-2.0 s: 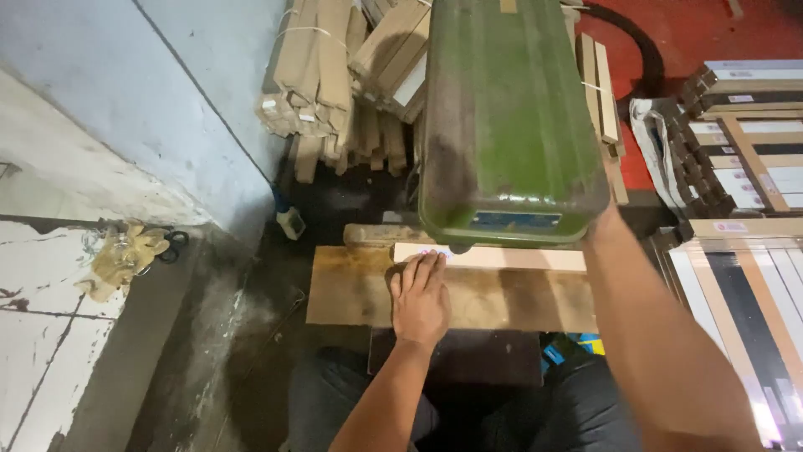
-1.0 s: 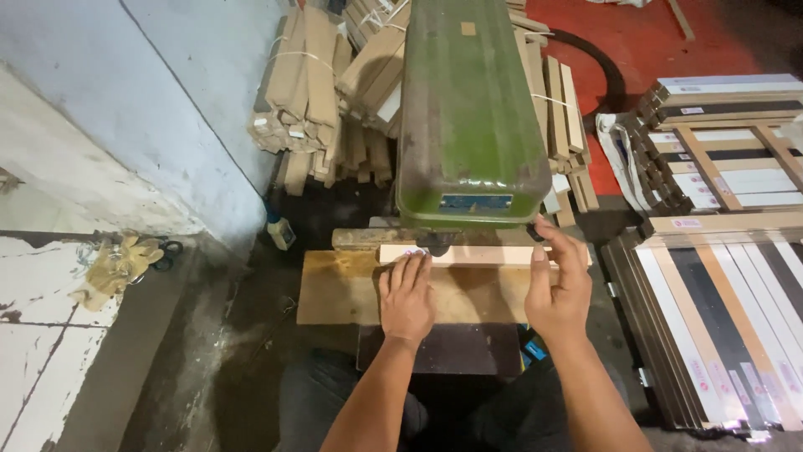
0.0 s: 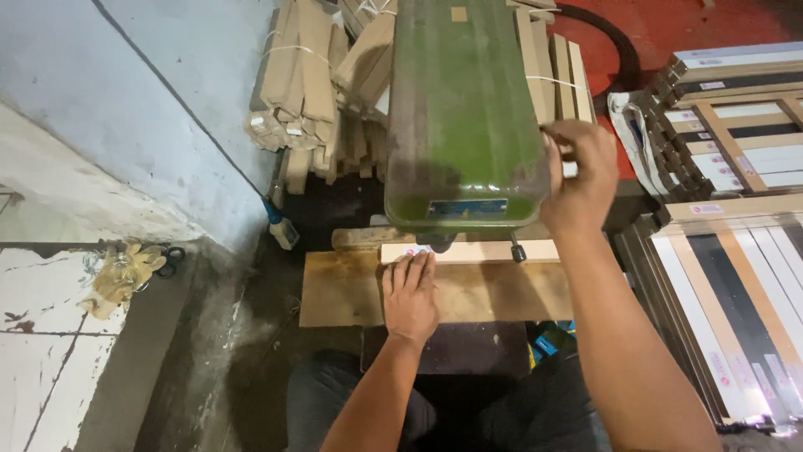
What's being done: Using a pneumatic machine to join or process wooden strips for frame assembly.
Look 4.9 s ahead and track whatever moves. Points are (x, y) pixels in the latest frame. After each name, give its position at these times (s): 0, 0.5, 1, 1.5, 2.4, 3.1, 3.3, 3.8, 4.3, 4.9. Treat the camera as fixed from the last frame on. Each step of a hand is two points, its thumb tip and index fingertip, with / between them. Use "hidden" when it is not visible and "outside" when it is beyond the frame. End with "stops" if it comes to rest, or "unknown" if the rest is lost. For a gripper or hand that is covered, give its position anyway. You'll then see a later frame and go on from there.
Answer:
bunch of labelled wooden strips: (486, 251) (488, 252) (490, 253) (532, 253) (534, 251) (530, 247) (528, 246) (530, 249) stops
drill press feed handle with black knobs: (528, 213) (516, 240) (523, 244) (523, 244) (523, 244) (538, 238) (525, 243) (521, 222) (539, 224) (538, 223)
left hand: (431, 284)/(432, 255) (429, 283)/(432, 255) (386, 259)/(382, 257) (418, 257)/(421, 257) (425, 255)/(427, 259) stops
right hand: (542, 135)/(541, 134) (533, 232)/(517, 244) (587, 252)/(594, 259) (644, 254)/(642, 253) (634, 254)/(668, 246) (507, 202)/(493, 210) (523, 160)/(502, 158) (548, 179)/(538, 137) (542, 254)/(541, 225) (543, 241)/(540, 223)

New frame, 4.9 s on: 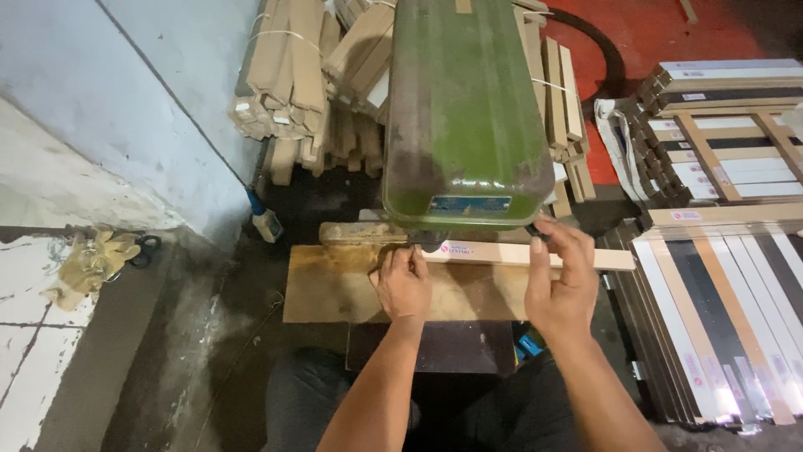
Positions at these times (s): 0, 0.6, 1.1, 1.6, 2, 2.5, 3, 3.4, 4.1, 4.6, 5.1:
bunch of labelled wooden strips: (523, 255) (526, 255) (526, 255) (523, 255) (494, 267) (384, 258) stops
drill press feed handle with black knobs: (536, 226) (522, 215) (529, 227) (513, 244) (513, 244) (513, 244) (513, 244) (513, 244) (520, 240) (528, 228) (538, 228)
left hand: (417, 251)/(414, 257) (417, 254)/(414, 258) (418, 254)/(413, 258) (418, 254)/(415, 258) (382, 262)/(380, 262) (271, 263)/(269, 264) (270, 254)/(269, 253) (402, 266)/(399, 249) (412, 279)/(414, 254) stops
right hand: (540, 244)/(538, 226) (550, 138)/(552, 140) (522, 229)/(505, 210) (632, 261)/(633, 260) (614, 281)/(613, 277) (496, 262)/(494, 263) (492, 255)/(489, 259) (507, 261)/(505, 262) (483, 181)/(475, 187) (544, 140)/(537, 120) (540, 253)/(536, 229)

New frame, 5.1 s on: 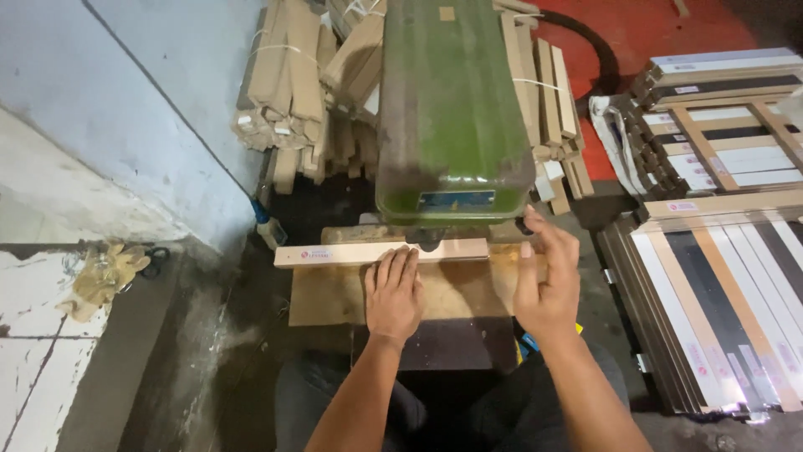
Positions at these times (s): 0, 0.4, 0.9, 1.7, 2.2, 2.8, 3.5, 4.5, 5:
bunch of labelled wooden strips: (381, 254) (381, 254) (382, 254) (384, 253) (385, 253) (381, 254) (339, 255) stops
drill press feed handle with black knobs: (526, 222) (525, 223) (532, 211) (535, 209) (514, 242) (506, 240) (506, 240) (502, 240) (506, 228)
left hand: (416, 277)/(416, 252) (417, 280)/(419, 252) (418, 280)/(420, 254) (417, 278)/(420, 252) (415, 279)/(421, 254) (288, 256)/(274, 258) (246, 266)/(231, 267) (418, 283)/(417, 253) (417, 281)/(417, 252)
right hand: (529, 246)/(524, 223) (530, 244)/(525, 220) (535, 225)/(528, 210) (516, 159)/(517, 152) (527, 251)/(512, 249) (484, 259)/(486, 259) (443, 256)/(444, 255) (504, 247)/(502, 255) (494, 155)/(484, 162)

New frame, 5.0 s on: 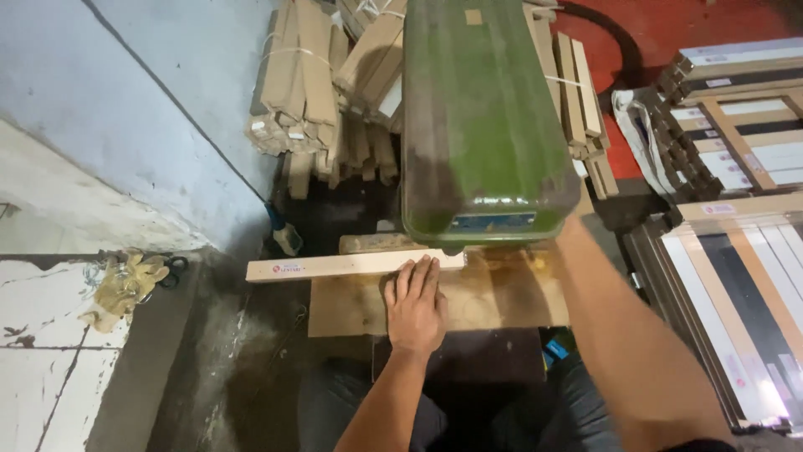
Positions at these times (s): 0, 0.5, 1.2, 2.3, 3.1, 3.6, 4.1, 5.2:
bunch of labelled wooden strips: (356, 265) (356, 266) (355, 268) (356, 267) (354, 266) (356, 265) (367, 270) (517, 259)
drill press feed handle with black knobs: (532, 237) (540, 224) (556, 236) (544, 233) (537, 251) stops
left hand: (437, 291)/(436, 261) (437, 291)/(436, 260) (440, 292)/(439, 260) (441, 291)/(438, 261) (439, 290)/(437, 261) (354, 265)/(334, 255) (287, 272)/(250, 277) (429, 270)/(424, 251)
right hand: (516, 159)/(505, 165) (578, 197)/(569, 164) (565, 257)/(555, 239) (558, 141)/(562, 137) (549, 261)/(534, 265) (462, 269)/(465, 264) (473, 273)/(473, 269) (619, 256)/(633, 246)

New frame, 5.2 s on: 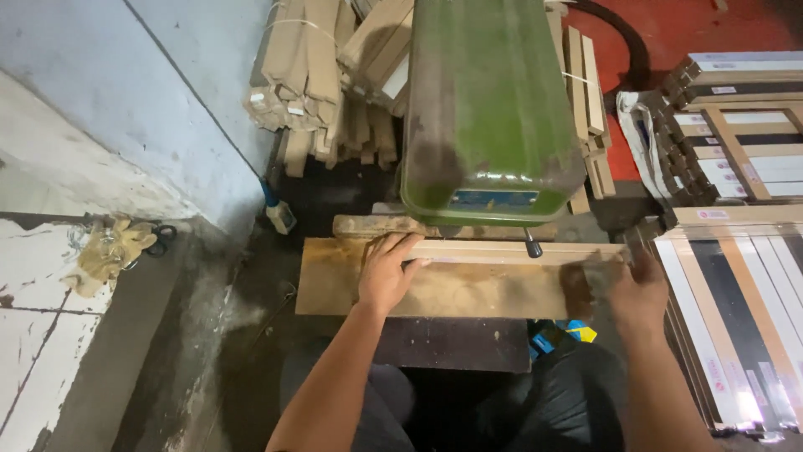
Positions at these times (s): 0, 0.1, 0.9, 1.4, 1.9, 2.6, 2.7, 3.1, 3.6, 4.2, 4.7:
bunch of labelled wooden strips: (514, 252) (513, 252) (515, 252) (510, 255) (513, 246) (513, 246) (514, 246) (516, 246) (505, 246) (457, 271) (376, 253)
drill press feed handle with black knobs: (532, 244) (532, 244) (559, 235) (535, 247) (535, 244) (525, 243) (533, 236) (558, 238) (534, 243) stops
left hand: (424, 257)/(421, 238) (426, 258)/(422, 237) (420, 260)/(421, 238) (421, 264)/(421, 240) (415, 252)/(415, 237) (413, 254)/(416, 239) (413, 252)/(416, 238) (414, 253)/(417, 239) (413, 253)/(416, 241) (366, 275)/(353, 254) (320, 252)/(301, 223)
right hand: (617, 256)/(631, 247) (609, 249)/(616, 239) (528, 241)/(536, 256) (544, 258)/(527, 269) (505, 266)/(504, 244) (529, 247)/(528, 244) (519, 234)/(524, 249) (518, 217)/(525, 225) (588, 266)/(602, 220) (554, 295)/(552, 271) (460, 267)/(472, 241)

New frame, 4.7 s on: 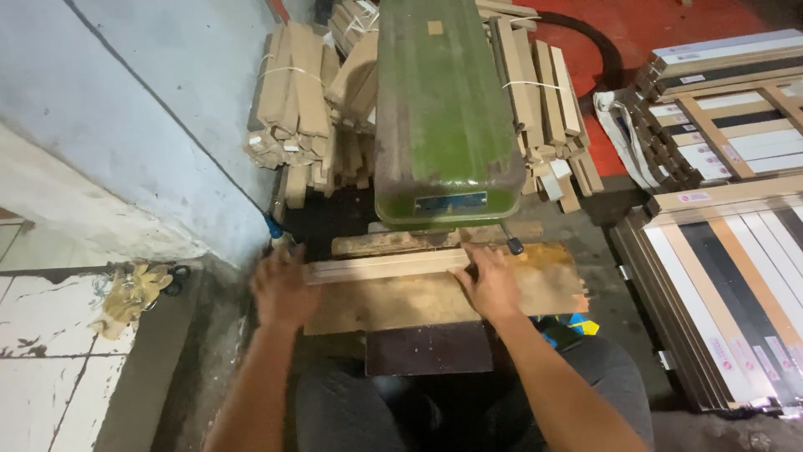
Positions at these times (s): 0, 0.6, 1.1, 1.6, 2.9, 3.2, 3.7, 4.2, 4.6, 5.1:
bunch of labelled wooden strips: (373, 267) (369, 267) (369, 267) (369, 267) (369, 259) (369, 259) (368, 261) (361, 271) (406, 325) (705, 448)
drill press feed handle with black knobs: (512, 240) (512, 240) (514, 243) (530, 241) (539, 229) (522, 240) (512, 240) (512, 240) (512, 240) hidden
left hand: (321, 272)/(301, 247) (431, 265)/(419, 252) (427, 269)/(422, 249) (425, 267)/(422, 248) (424, 260)/(423, 245) (424, 258)/(423, 244) (425, 263)/(425, 245) (380, 275)/(383, 256) (435, 345)/(445, 329) outside
right hand: (452, 273)/(461, 247) (452, 271)/(469, 248) (545, 240)/(529, 250) (508, 230)/(514, 248) (505, 237)/(508, 243) (502, 231)/(510, 244) (544, 238)/(519, 254) (511, 309)/(503, 305) (505, 389)/(517, 332) outside

